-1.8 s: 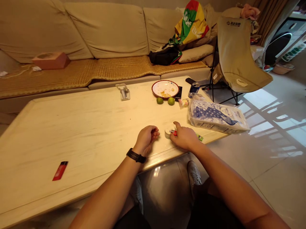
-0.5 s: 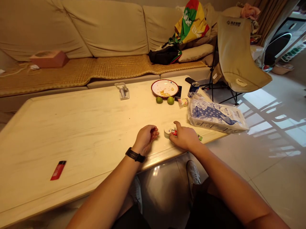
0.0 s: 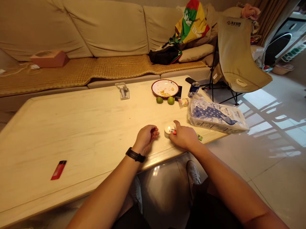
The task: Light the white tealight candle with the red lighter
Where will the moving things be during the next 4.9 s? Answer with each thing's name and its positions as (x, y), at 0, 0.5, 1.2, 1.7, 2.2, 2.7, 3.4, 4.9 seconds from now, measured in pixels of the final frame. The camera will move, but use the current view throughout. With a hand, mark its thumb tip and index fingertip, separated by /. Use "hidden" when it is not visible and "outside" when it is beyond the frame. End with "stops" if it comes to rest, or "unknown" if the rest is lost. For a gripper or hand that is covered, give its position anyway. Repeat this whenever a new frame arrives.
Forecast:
red lighter: (174, 132) (186, 128) (186, 137) (185, 141) (184, 140) (182, 132) (174, 133) (183, 132)
right hand: (171, 134)/(175, 121) (184, 131)/(188, 126) (184, 139)/(187, 139) (184, 144)/(186, 143) (183, 144)/(185, 140) (177, 135)/(182, 130) (171, 134)/(175, 124) (181, 134)/(184, 127)

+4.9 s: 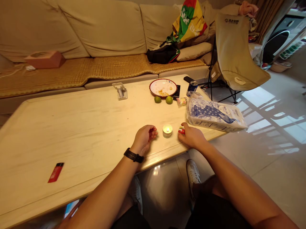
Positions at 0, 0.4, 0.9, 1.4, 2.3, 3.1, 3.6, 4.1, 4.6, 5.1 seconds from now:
red lighter: (182, 132) (181, 132) (181, 132) (181, 132) (175, 131) (174, 132) (173, 132) (182, 127) (182, 135) (181, 136)
right hand: (180, 133)/(183, 126) (180, 134)/(182, 126) (180, 135)/(182, 127) (180, 134)/(182, 127) (171, 132)/(176, 124) (170, 133)/(175, 124) (170, 133)/(173, 123) (179, 129)/(182, 120) (181, 136)/(183, 131) (181, 138)/(182, 133)

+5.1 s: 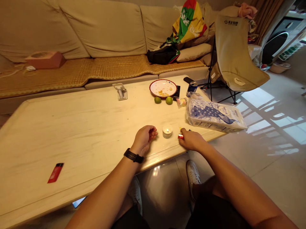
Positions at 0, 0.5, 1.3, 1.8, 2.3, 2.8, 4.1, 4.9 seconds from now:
red lighter: (181, 136) (181, 136) (180, 135) (174, 132) (173, 132) (172, 133) (186, 130) (184, 131)
right hand: (181, 139)/(182, 133) (181, 139)/(182, 134) (178, 138)/(181, 132) (171, 133)/(175, 125) (171, 133)/(174, 124) (170, 134)/(173, 123) (184, 133)/(188, 126) (179, 134)/(185, 133)

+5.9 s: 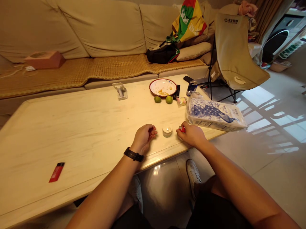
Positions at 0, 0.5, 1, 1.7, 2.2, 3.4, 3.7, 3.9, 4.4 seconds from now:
red lighter: (182, 129) (181, 130) (180, 130) (179, 130) (171, 130) (184, 128) (184, 128) (184, 129) (182, 134)
right hand: (178, 130)/(183, 129) (176, 131)/(182, 129) (176, 131)/(181, 129) (175, 132)/(179, 128) (169, 132)/(173, 120) (183, 131)/(186, 123) (182, 129)/(185, 124) (181, 131)/(185, 124) (182, 135)/(184, 130)

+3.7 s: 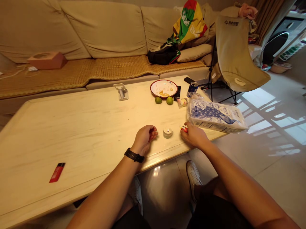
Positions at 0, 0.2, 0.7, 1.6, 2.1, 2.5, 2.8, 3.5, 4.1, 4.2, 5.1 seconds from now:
red lighter: (185, 129) (184, 130) (183, 135) (182, 136) (181, 136) (181, 136) (180, 134) (183, 130) (180, 130) (179, 130) (181, 128)
left hand: (154, 128)/(155, 128) (154, 128)/(155, 128) (154, 128)/(155, 128) (154, 128)/(155, 128) (154, 128)/(155, 129) (161, 131)/(160, 129) (165, 134)/(164, 130) (169, 136)/(165, 125) (171, 135)/(167, 127) stops
right hand: (182, 131)/(186, 125) (182, 132)/(186, 125) (182, 136)/(184, 131) (182, 138)/(183, 133) (182, 139)/(183, 133) (181, 139)/(182, 133) (180, 137)/(182, 131) (183, 132)/(184, 132) (176, 131)/(176, 132) (174, 132)/(173, 132) (176, 131)/(174, 131)

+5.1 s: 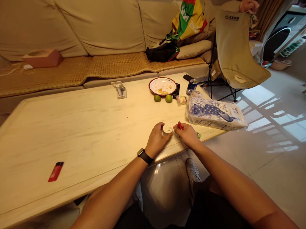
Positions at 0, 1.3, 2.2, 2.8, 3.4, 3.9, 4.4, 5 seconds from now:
red lighter: (180, 126) (181, 130) (172, 116) (174, 120) (173, 125) (184, 117) (188, 117) (182, 122)
small white scrap: hidden hidden hidden (166, 123) (156, 125) (28, 198) hidden hidden
left hand: (171, 133)/(165, 124) (170, 134)/(166, 124) (167, 133)/(161, 122) (168, 130)/(167, 128) (158, 130)/(158, 132) (30, 207)/(39, 205) outside (146, 122)/(147, 120)
right hand: (176, 129)/(173, 129) (172, 136)/(175, 124) (172, 120)/(173, 119) (165, 124)/(170, 127) (164, 129)/(165, 128) (173, 121)/(177, 121) (181, 121)/(183, 121) (181, 126)/(184, 126)

